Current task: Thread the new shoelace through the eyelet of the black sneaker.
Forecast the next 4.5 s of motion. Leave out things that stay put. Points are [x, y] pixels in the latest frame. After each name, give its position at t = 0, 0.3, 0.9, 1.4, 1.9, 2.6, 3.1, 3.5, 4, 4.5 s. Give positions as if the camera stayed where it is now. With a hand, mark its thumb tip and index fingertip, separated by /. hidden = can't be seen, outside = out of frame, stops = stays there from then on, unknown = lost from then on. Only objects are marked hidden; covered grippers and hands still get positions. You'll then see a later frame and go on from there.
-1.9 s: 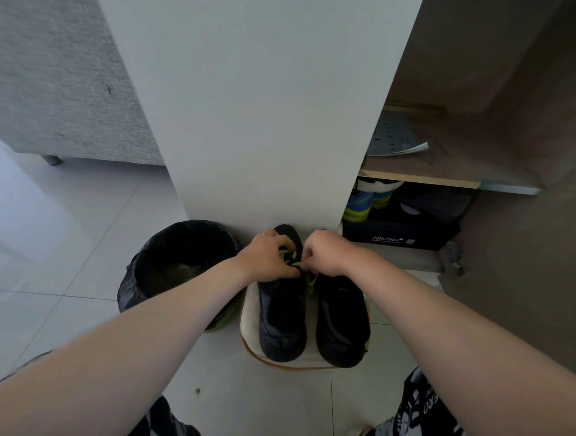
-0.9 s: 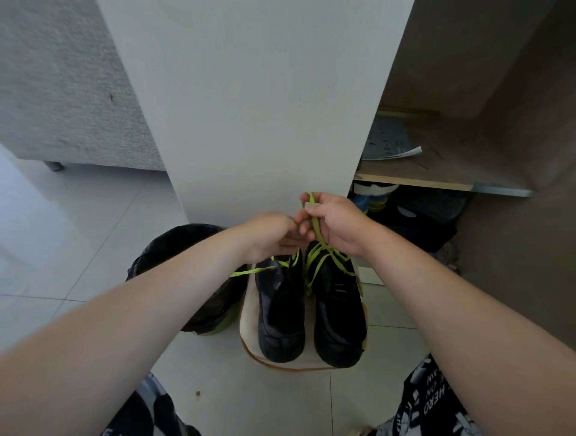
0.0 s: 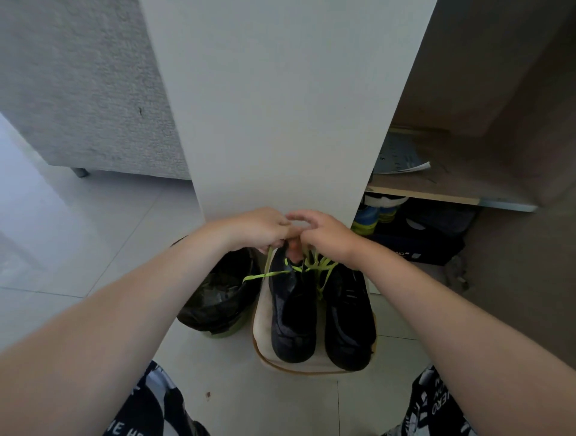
neon green shoelace: [295, 264] [303, 262] [309, 263] [299, 268] [287, 268] [287, 265] [289, 263] [286, 264] [286, 270] [276, 275]
left hand: [306, 226]/[296, 246] [285, 230]/[282, 246] [303, 293]/[282, 287] [276, 282]/[280, 278] [277, 283]/[281, 277] [279, 282]/[283, 276] [284, 276]/[284, 279] [281, 276]/[281, 279] [267, 275]/[275, 285] [257, 273]/[261, 282]
right hand: [302, 242]/[283, 227] [318, 242]/[313, 254] [313, 226]/[316, 247] [303, 259]/[294, 261] [297, 266]/[288, 269] [292, 274]/[297, 275] [294, 274]/[296, 276] [289, 276]/[286, 279] [293, 285]/[288, 255] [280, 291]/[281, 272]

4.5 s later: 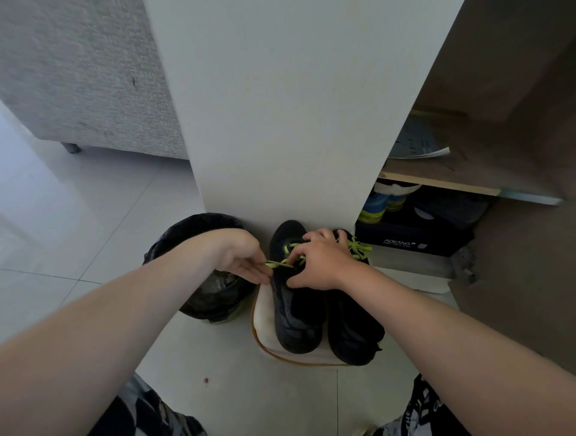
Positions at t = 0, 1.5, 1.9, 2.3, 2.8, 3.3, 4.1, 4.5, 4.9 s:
neon green shoelace: [279, 263] [264, 264] [261, 259] [261, 258] [294, 255] [277, 264] [264, 261] [289, 247] [303, 242]
left hand: [259, 261]/[264, 271] [270, 249]/[266, 250] [231, 248]/[217, 256] [271, 221]/[273, 230] [287, 265]/[282, 266] [267, 265]/[261, 272] [264, 214]/[252, 230] [301, 204]/[302, 206] [301, 196]/[298, 189]
right hand: [284, 281]/[285, 261] [289, 281]/[283, 263] [289, 281]/[283, 263] [303, 284]/[299, 243] [307, 256]/[307, 258] [287, 278]/[285, 260] [314, 273]/[306, 253] [305, 223]/[294, 234] [306, 218]/[299, 219]

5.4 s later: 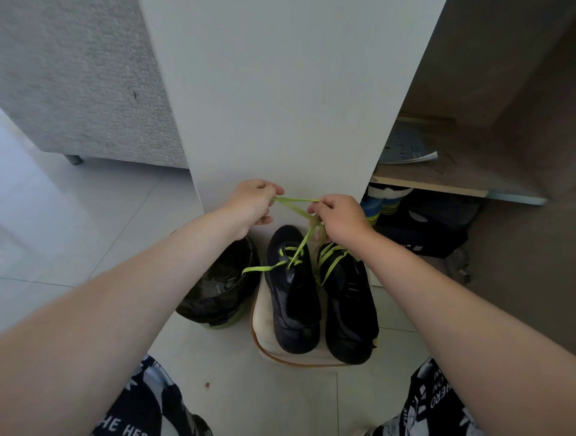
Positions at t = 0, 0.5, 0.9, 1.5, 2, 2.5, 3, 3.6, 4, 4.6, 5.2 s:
neon green shoelace: [304, 236] [286, 240] [267, 248] [297, 251] [284, 252] [290, 263] [278, 264] [280, 265] [306, 264] [304, 255] [247, 265]
left hand: [270, 192]/[282, 192] [288, 200]/[300, 196] [279, 190]/[276, 201] [302, 287]/[282, 257] [286, 272]/[277, 295] [298, 237]/[305, 217] [290, 225]/[281, 232] [293, 252]/[297, 251] [305, 261]/[306, 261] [306, 261]/[306, 264] [302, 261]/[303, 266]
right hand: [312, 203]/[307, 214] [302, 224]/[292, 194] [313, 204]/[306, 217] [297, 282]/[307, 266] [313, 269]/[311, 266] [311, 242]/[311, 249] [307, 237]/[295, 241] [306, 267]/[312, 269] [320, 269]/[314, 267] [319, 268]/[314, 265] [315, 265]/[313, 265]

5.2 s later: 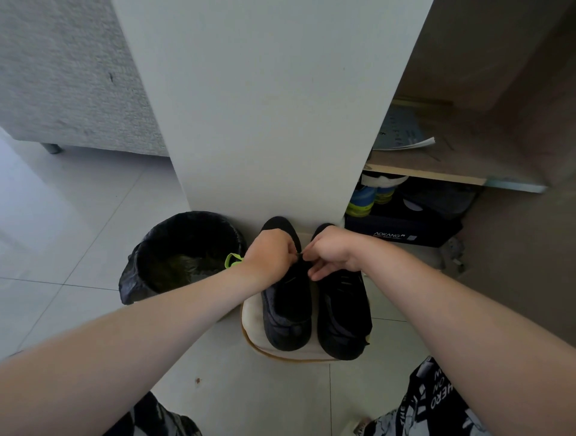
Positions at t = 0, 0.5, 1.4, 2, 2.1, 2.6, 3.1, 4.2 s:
neon green shoelace: [234, 260] [235, 260] [311, 253] [319, 236] [310, 238] [297, 240] [306, 244] [318, 241]
left hand: [292, 255]/[292, 260] [300, 259]/[300, 256] [289, 269]/[290, 231] [282, 273]/[288, 233] [292, 266]/[293, 231] [303, 209]/[306, 227] [307, 244]/[315, 241] [287, 291]/[310, 243]
right hand: [306, 259]/[304, 258] [311, 256]/[303, 263] [335, 202]/[327, 208] [364, 181]/[362, 196] [338, 182]/[334, 198] [327, 211]/[325, 190] [305, 251]/[313, 255] [334, 220]/[342, 227]

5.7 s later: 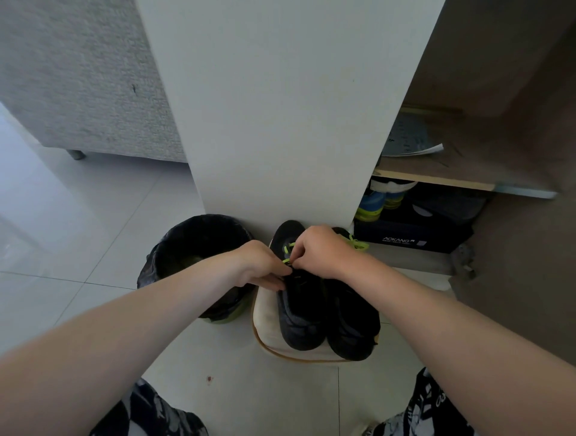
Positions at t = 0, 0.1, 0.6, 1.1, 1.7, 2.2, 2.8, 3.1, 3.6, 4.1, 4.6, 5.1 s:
neon green shoelace: [288, 257] [287, 256] [288, 256] [290, 257] [288, 258] [292, 259] [285, 255] [274, 266] [270, 254] [288, 261] [265, 262] [264, 270]
left hand: [288, 274]/[283, 274] [287, 274]/[285, 275] [289, 271]/[287, 273] [286, 273]/[286, 275] [290, 272]/[289, 275] [282, 272]/[286, 273] [274, 236]/[275, 238] [262, 246]/[257, 252] [249, 216]/[243, 223] [279, 262]/[267, 259] [256, 249]/[251, 256] [251, 277]/[232, 282]
right hand: [295, 261]/[288, 261] [297, 263]/[291, 266] [295, 264]/[296, 262] [291, 266]/[295, 260] [292, 261]/[295, 256] [279, 268]/[283, 253] [288, 281]/[290, 262] [292, 283]/[293, 266] [290, 284]/[285, 241] [308, 283]/[301, 241] [292, 281]/[277, 257] [293, 288]/[286, 246]

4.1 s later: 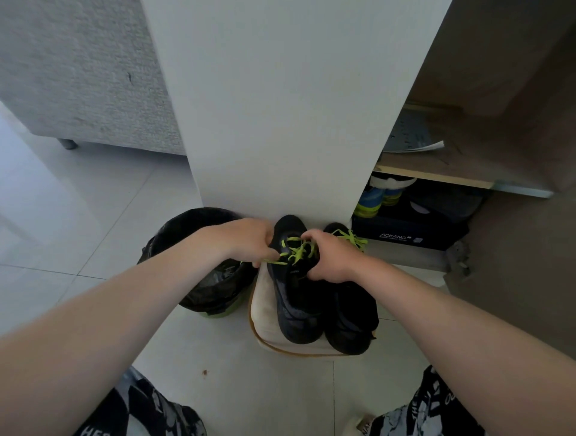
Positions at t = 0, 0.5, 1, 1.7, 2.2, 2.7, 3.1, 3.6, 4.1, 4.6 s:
neon green shoelace: [288, 255] [265, 256] [264, 264] [277, 250] [277, 241] [282, 234] [276, 252] [272, 249] [275, 266] [306, 253]
left hand: [279, 256]/[267, 253] [255, 243]/[251, 250] [250, 271]/[231, 276] [262, 226]/[259, 234] [299, 183]/[306, 186] [228, 220]/[227, 229] [310, 226]/[320, 211] [295, 231]/[303, 228] [298, 243]/[303, 250] [307, 254]/[308, 256]
right hand: [307, 277]/[301, 236] [292, 275]/[276, 252] [292, 282]/[286, 240] [311, 272]/[302, 242] [292, 214]/[278, 225] [325, 221]/[324, 236] [306, 221]/[309, 231] [302, 235]/[298, 226] [309, 268]/[315, 266] [321, 266]/[318, 260]

